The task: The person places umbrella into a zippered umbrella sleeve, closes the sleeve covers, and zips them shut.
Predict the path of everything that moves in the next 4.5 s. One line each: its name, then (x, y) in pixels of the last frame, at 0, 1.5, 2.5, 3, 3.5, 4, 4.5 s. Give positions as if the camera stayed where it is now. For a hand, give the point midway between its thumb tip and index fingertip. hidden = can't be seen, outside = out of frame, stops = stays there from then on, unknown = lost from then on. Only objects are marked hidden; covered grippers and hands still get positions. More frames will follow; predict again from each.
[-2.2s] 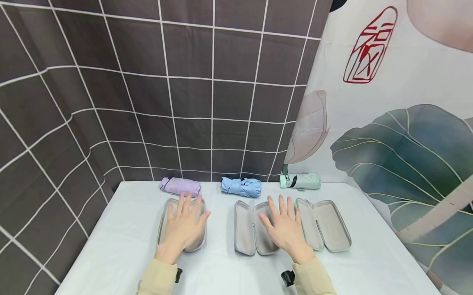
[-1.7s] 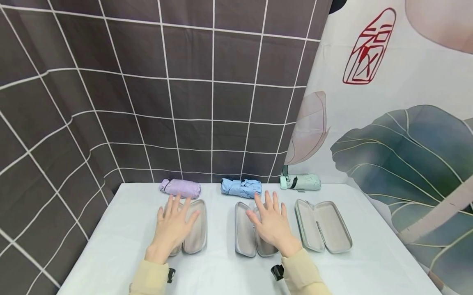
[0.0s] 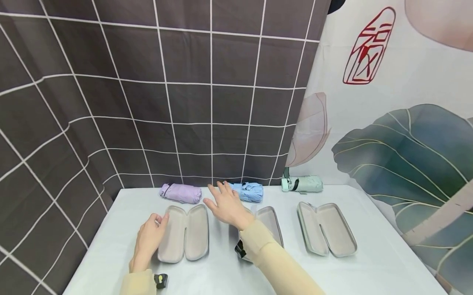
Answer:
purple folded umbrella: (181, 193) (180, 192) (181, 194) (188, 189) (191, 199) (198, 221) (200, 229)
right hand: (209, 193) (172, 196) (184, 195) (194, 190) (198, 203) (204, 222) (206, 232)

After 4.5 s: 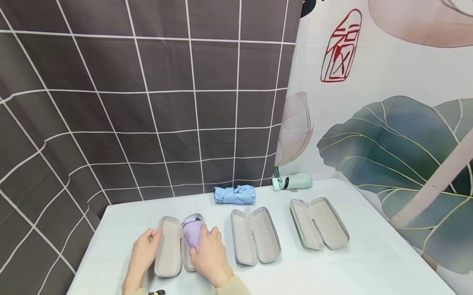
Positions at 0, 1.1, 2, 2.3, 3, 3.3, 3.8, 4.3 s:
left hand: (161, 236) (162, 235) (164, 234) (164, 234) (164, 233) (164, 234) (164, 227) (173, 222)
right hand: (201, 238) (197, 242) (196, 243) (198, 236) (211, 231) stops

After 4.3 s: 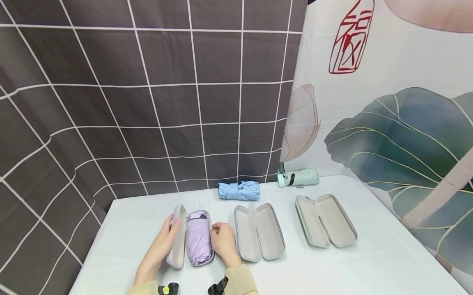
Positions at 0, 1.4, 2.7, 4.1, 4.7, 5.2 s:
purple zippered umbrella case with grey lining: (188, 238) (199, 236) stops
left hand: (176, 218) (201, 227) (207, 233) (186, 233) stops
right hand: (214, 231) (215, 232) (212, 230) (203, 228) (196, 236) (199, 237)

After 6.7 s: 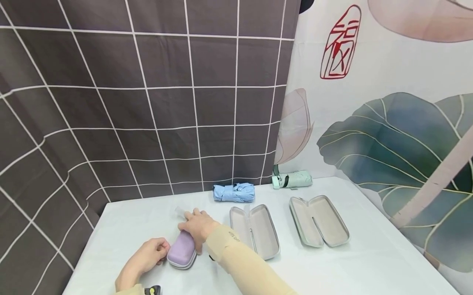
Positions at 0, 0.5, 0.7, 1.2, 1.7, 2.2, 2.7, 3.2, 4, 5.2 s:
left hand: (169, 253) (163, 254) (161, 253) (160, 253) (157, 253) (157, 256) (156, 257) (157, 257) (157, 259) (162, 258)
right hand: (192, 246) (189, 245) (188, 246) stops

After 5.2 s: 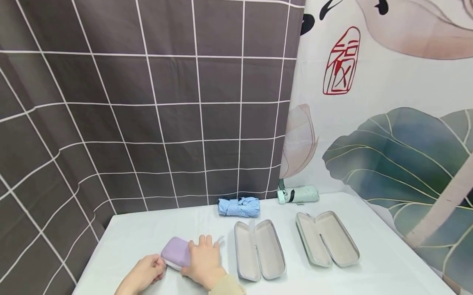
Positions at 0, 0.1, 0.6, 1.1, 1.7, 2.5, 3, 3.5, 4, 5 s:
purple zippered umbrella case with grey lining: (188, 258) (188, 259) (187, 259) (186, 258) (184, 258) (184, 259) (183, 260) (185, 261) (182, 263) (180, 264)
left hand: (164, 272) (165, 272) (165, 268) (166, 268) (169, 272) (169, 274) (169, 274) (168, 271) (165, 272) (154, 272)
right hand: (188, 260) (187, 261) (186, 265) (181, 264) (177, 262) (180, 258) (180, 260) (186, 256) (187, 261) (185, 266)

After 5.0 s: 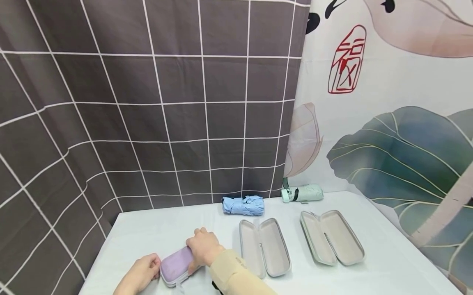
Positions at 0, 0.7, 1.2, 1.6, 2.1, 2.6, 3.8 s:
left hand: (161, 269) (160, 268) (160, 267) (162, 266) (164, 262) (166, 262) (170, 261)

